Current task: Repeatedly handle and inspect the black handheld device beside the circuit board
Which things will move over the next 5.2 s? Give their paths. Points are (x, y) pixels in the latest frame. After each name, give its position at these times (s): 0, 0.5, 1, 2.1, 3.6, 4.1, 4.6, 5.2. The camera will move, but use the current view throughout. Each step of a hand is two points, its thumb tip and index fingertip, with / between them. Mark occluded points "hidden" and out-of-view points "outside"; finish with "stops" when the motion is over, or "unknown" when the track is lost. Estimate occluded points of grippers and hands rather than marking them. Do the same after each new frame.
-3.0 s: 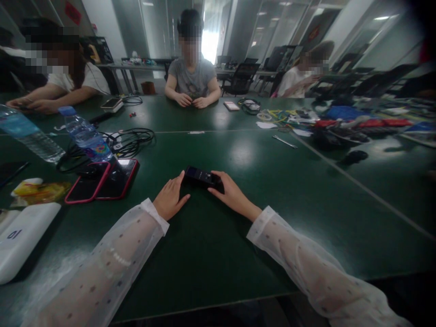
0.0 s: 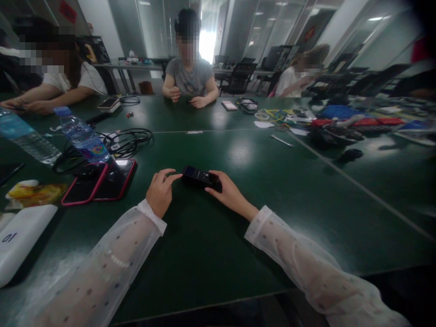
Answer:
black handheld device casing: (202, 177) (202, 173) (239, 154) (236, 162) (225, 160) (202, 173) (197, 184) (198, 185)
left hand: (169, 182)/(181, 174) (166, 183)/(181, 172) (167, 188)/(183, 180) (177, 187)/(177, 178) (176, 188)/(181, 177) (177, 187)/(179, 175) (182, 191)/(177, 171) (184, 188)/(182, 175)
right hand: (208, 190)/(209, 172) (209, 185)/(212, 169) (239, 165)/(250, 154) (234, 170)/(244, 162) (229, 170)/(235, 157) (208, 184)/(209, 167) (207, 189)/(204, 176) (207, 192)/(207, 173)

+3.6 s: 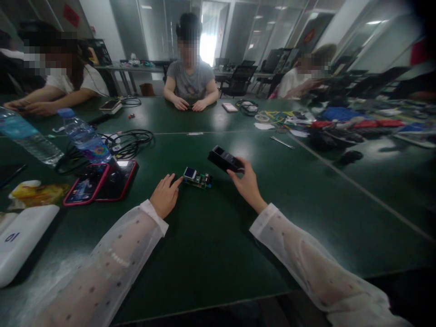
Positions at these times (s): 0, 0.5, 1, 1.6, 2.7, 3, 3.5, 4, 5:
black handheld device casing: (226, 161) (203, 174) (198, 184) (199, 186) (198, 183) (198, 184) (202, 173) (234, 160) (232, 162)
left hand: (177, 188)/(182, 178) (178, 188)/(180, 176) (183, 191)/(178, 172) (186, 189)/(183, 176) (184, 187)/(181, 176) (186, 193)/(180, 175) stops
right hand: (230, 171)/(236, 158) (209, 185)/(210, 168) (208, 190)/(205, 177) (208, 192)/(208, 174) (206, 194)/(205, 177) (207, 194)/(202, 176) (209, 185)/(208, 167) (237, 169)/(241, 157) (226, 177)/(220, 171)

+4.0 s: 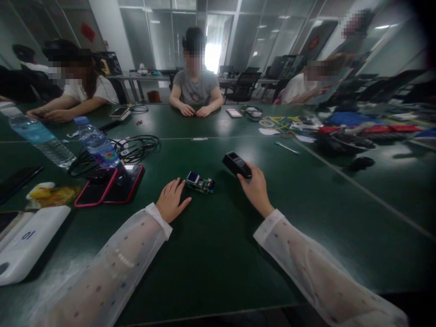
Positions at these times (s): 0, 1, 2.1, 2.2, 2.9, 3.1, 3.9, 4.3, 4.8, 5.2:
black handheld device casing: (238, 165) (235, 167) (236, 169) (234, 170) (204, 178) (199, 183) (196, 191) (198, 189) stops
left hand: (190, 197)/(184, 182) (190, 198)/(185, 182) (190, 197)/(184, 182) (191, 198)/(184, 182) (191, 198)/(185, 182) (191, 198)/(182, 178) (184, 187)/(181, 175) stops
right hand: (241, 175)/(245, 163) (230, 182)/(224, 176) (233, 178)/(238, 164) (234, 178)/(239, 165) (212, 189)/(210, 176) (208, 193)/(203, 179) (208, 197)/(203, 184) (207, 196)/(204, 183) (209, 194)/(205, 182) (209, 196)/(208, 184)

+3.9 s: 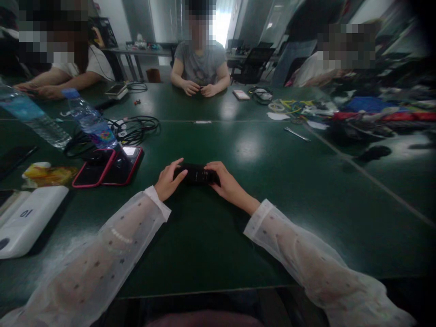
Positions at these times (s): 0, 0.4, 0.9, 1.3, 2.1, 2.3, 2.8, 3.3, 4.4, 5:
black handheld device casing: (198, 175) (200, 174) (202, 174) (202, 174) (200, 173) (201, 173) (205, 169) (203, 169) (246, 152) (245, 153)
left hand: (186, 171)/(182, 159) (185, 170)/(185, 161) (187, 172)/(186, 162) (188, 170)/(186, 161) (183, 162)/(185, 166) (184, 163)/(186, 167) (191, 173)/(189, 162) (189, 178)/(184, 159) (190, 183)/(196, 174) (190, 183)/(196, 172)
right hand: (210, 182)/(205, 169) (209, 180)/(206, 167) (211, 179)/(208, 167) (211, 181)/(210, 168) (206, 187)/(207, 166) (206, 184)/(207, 167) (208, 181)/(212, 168) (208, 181)/(211, 167) (244, 159)/(255, 152) (243, 159)/(253, 153)

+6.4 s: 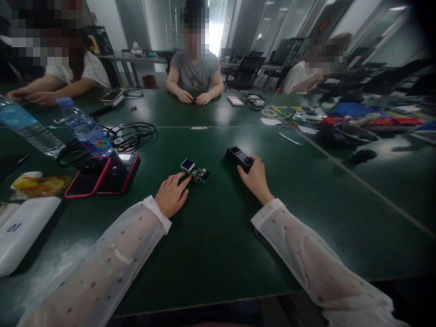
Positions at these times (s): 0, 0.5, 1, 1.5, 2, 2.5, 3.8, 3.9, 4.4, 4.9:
black handheld device casing: (240, 159) (239, 159) (240, 159) (239, 159) (226, 155) (215, 159) (197, 172) (198, 172) (193, 179) (195, 178)
left hand: (187, 190)/(192, 177) (187, 189)/(191, 177) (187, 189)/(192, 177) (187, 189)/(192, 177) (187, 189)/(192, 177) (187, 190)/(192, 177) (186, 189)/(187, 174) (186, 189)/(186, 169) (177, 172)/(176, 167) (177, 172)/(177, 167)
right hand: (240, 167)/(248, 157) (240, 167)/(248, 157) (240, 167)/(248, 156) (241, 167)/(248, 155) (229, 167)/(236, 152) (219, 172)/(225, 157) (202, 182)/(202, 165) (202, 183)/(204, 164) (203, 187)/(198, 171) (204, 180)/(201, 169)

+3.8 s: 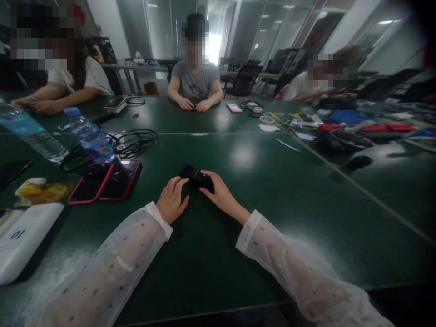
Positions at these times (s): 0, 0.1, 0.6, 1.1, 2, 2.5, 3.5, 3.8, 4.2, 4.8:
black handheld device casing: (198, 178) (198, 178) (193, 185) (195, 185) (197, 184) (197, 184) (205, 175) stops
left hand: (187, 195)/(188, 180) (187, 195)/(187, 176) (178, 179)/(177, 173) (178, 179)/(178, 174) (180, 178)/(179, 173) (179, 179)/(179, 174) (179, 181)/(179, 173) (181, 183)/(181, 175) (182, 185)/(183, 177) (189, 194)/(188, 182)
right hand: (202, 189)/(202, 171) (202, 189)/(204, 170) (203, 193)/(199, 178) (205, 187)/(202, 175) (208, 184)/(204, 178) (208, 184)/(205, 178) (213, 178)/(214, 174) (214, 177)/(214, 175) (215, 175)/(214, 175) (207, 186)/(210, 169)

